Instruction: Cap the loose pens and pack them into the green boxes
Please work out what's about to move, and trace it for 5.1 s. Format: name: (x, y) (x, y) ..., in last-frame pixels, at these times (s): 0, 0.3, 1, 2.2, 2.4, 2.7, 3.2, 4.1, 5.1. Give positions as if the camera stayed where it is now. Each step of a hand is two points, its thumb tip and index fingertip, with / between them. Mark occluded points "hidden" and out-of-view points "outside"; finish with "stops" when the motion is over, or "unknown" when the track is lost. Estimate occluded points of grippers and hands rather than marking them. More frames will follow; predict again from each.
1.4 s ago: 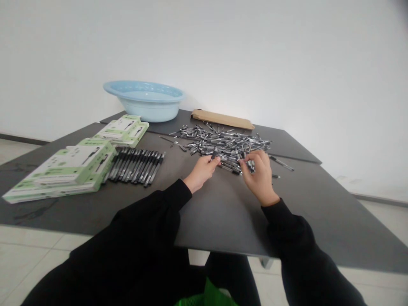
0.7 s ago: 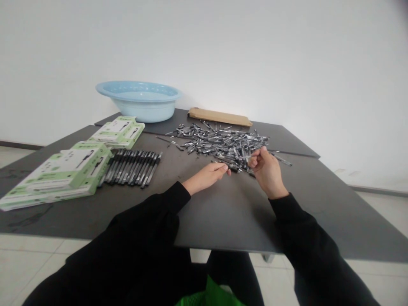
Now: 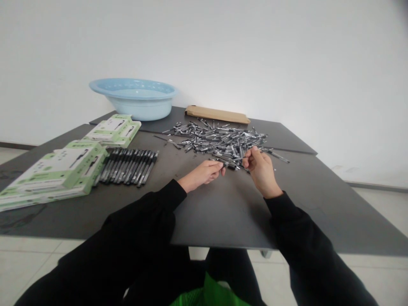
clear pen with black grip: (217, 167) (219, 169) (220, 170) (223, 168) (223, 168) (222, 166) (202, 154) (206, 157) (207, 158)
left hand: (226, 164)/(223, 175) (226, 165)/(223, 177) (227, 166)/(224, 178) (228, 169)/(224, 177) (228, 168)/(223, 177) (226, 165)/(221, 174) (205, 149)/(206, 157) (208, 154)/(209, 162) (210, 155)/(210, 163)
right hand: (255, 144)/(248, 156) (255, 145)/(249, 157) (254, 146)/(251, 158) (228, 160)/(227, 172) (227, 161)/(225, 172) (227, 163)/(225, 172) (243, 161)/(238, 159) (244, 161)/(238, 161) (245, 162)/(242, 161)

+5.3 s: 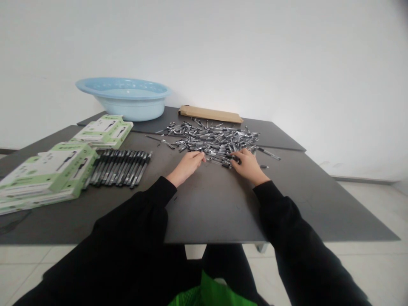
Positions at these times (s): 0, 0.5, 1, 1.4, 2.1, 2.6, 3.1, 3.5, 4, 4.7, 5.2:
clear pen with black grip: (201, 156) (201, 157) (203, 158) (211, 166) (211, 167) (211, 167) (211, 168) (211, 167) (211, 168) (212, 167) (213, 163)
clear pen with black grip: (219, 162) (218, 165) (214, 182) stops
small silver pen tip: hidden hidden (233, 177) (233, 177) (233, 177) (230, 178) (235, 163) (229, 156) (228, 156) (222, 159) (221, 159)
left hand: (204, 154)/(204, 162) (205, 154)/(205, 163) (207, 157)/(206, 165) (216, 167)/(212, 173) (217, 167)/(214, 173) (217, 168)/(214, 173) (218, 168)/(214, 174) (218, 167)/(212, 174) (218, 167)/(213, 175) (218, 167)/(216, 174) (220, 167)/(222, 167)
right hand: (233, 160)/(232, 156) (230, 161)/(228, 161) (224, 159)/(224, 159) (227, 158)/(225, 158) (232, 168)/(238, 172) (232, 179)/(232, 183) (235, 165)/(232, 165) (231, 154)/(230, 155) (228, 156)/(227, 156) (224, 160)/(223, 160) (225, 158)/(223, 159)

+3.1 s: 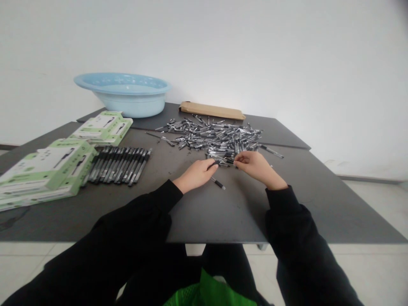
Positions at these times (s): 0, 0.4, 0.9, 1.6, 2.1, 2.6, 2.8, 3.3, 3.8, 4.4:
small silver pen tip: (235, 162) (228, 154) (227, 155) (221, 158) (219, 157) hidden hidden hidden hidden hidden
left hand: (218, 166)/(213, 172) (218, 166)/(211, 172) (218, 165)/(212, 173) (218, 165)/(215, 172) (219, 165)/(222, 165) (220, 164)/(220, 171) (222, 164)/(222, 170) (220, 161)/(217, 169) (216, 157)/(220, 171) (218, 159)/(216, 168)
right hand: (235, 163)/(233, 163) (232, 152)/(230, 153) (229, 154)/(228, 154) (224, 158)/(223, 158) (225, 156)/(223, 157) (227, 153)/(224, 156) (228, 153)/(225, 155) (227, 153)/(224, 156) stops

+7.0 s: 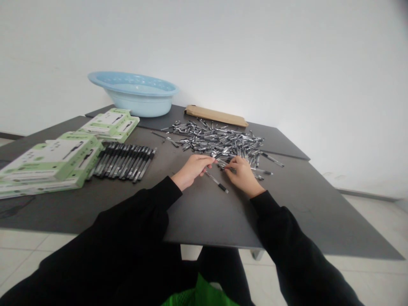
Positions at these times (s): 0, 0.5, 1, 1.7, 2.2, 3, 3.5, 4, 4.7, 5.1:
clear pen with black grip: (209, 162) (211, 162) (211, 162) (214, 165) (215, 166) (218, 166) (218, 165) (217, 164) (150, 156) (152, 154)
clear and black pen cap: hidden hidden (225, 172) (239, 154) (236, 157) (232, 161) (231, 162) (229, 161) hidden hidden
left hand: (215, 160)/(218, 164) (216, 161)/(218, 166) (216, 162)/(218, 166) (219, 164)/(220, 170) (220, 166)/(220, 171) (220, 167)/(219, 174) (220, 168)/(219, 174) (218, 165)/(219, 170) (153, 158)/(148, 161) (152, 158)/(149, 157)
right hand: (227, 169)/(224, 169) (225, 173)/(221, 172) (226, 174)/(223, 174) (240, 153)/(241, 153) (239, 154)/(240, 154) (234, 158)/(235, 160) (234, 159)/(235, 160) (232, 156)/(233, 159) (229, 161)/(230, 171) (227, 165)/(229, 174)

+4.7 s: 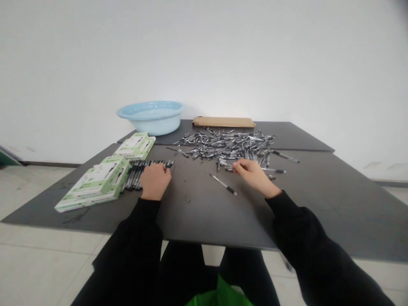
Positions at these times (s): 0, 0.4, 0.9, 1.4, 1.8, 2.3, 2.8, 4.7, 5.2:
clear pen with black grip: (164, 168) (166, 167) (168, 169) (170, 172) (171, 174) (165, 177) (165, 174) stops
clear pen with black grip: (223, 184) (223, 184) (223, 184) (223, 184) (224, 180) (223, 180) (224, 176) (210, 157) (214, 159)
left hand: (168, 170)/(165, 173) (167, 170)/(165, 169) (175, 167)/(170, 158) (192, 163)/(188, 154) (220, 170)/(223, 168) (198, 165)/(184, 159) (205, 165)/(202, 157) (211, 157)/(216, 159) (217, 159)/(219, 164)
right hand: (233, 165)/(236, 174) (232, 169)/(236, 177) (230, 173)/(235, 181) (225, 178)/(227, 179) (226, 183)/(227, 184) (228, 182)/(229, 184) (228, 178)/(228, 180) (290, 158)/(293, 152) (283, 158)/(281, 158)

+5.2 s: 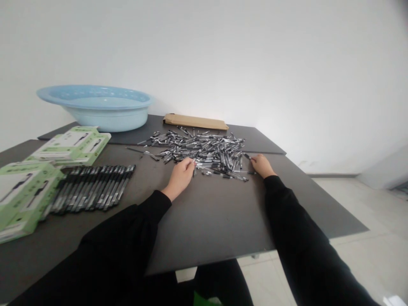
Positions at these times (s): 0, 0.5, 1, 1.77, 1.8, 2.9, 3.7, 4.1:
clear pen with black grip: (191, 164) (193, 166) (194, 167) (197, 170) (197, 170) (206, 176) stops
thin pen ink refill: hidden hidden hidden (249, 163) (249, 163) (232, 157) stops
left hand: (194, 163)/(196, 169) (197, 166)/(198, 172) (198, 168)/(199, 172) (200, 170)/(203, 173) (200, 170)/(202, 173) (209, 177)/(213, 181) stops
right hand: (253, 160)/(251, 160) (248, 162)/(249, 162) (249, 162)/(250, 164) (250, 163)/(250, 166) (250, 162)/(250, 166) (236, 150)/(233, 156) (235, 151)/(231, 157) (232, 152)/(228, 160)

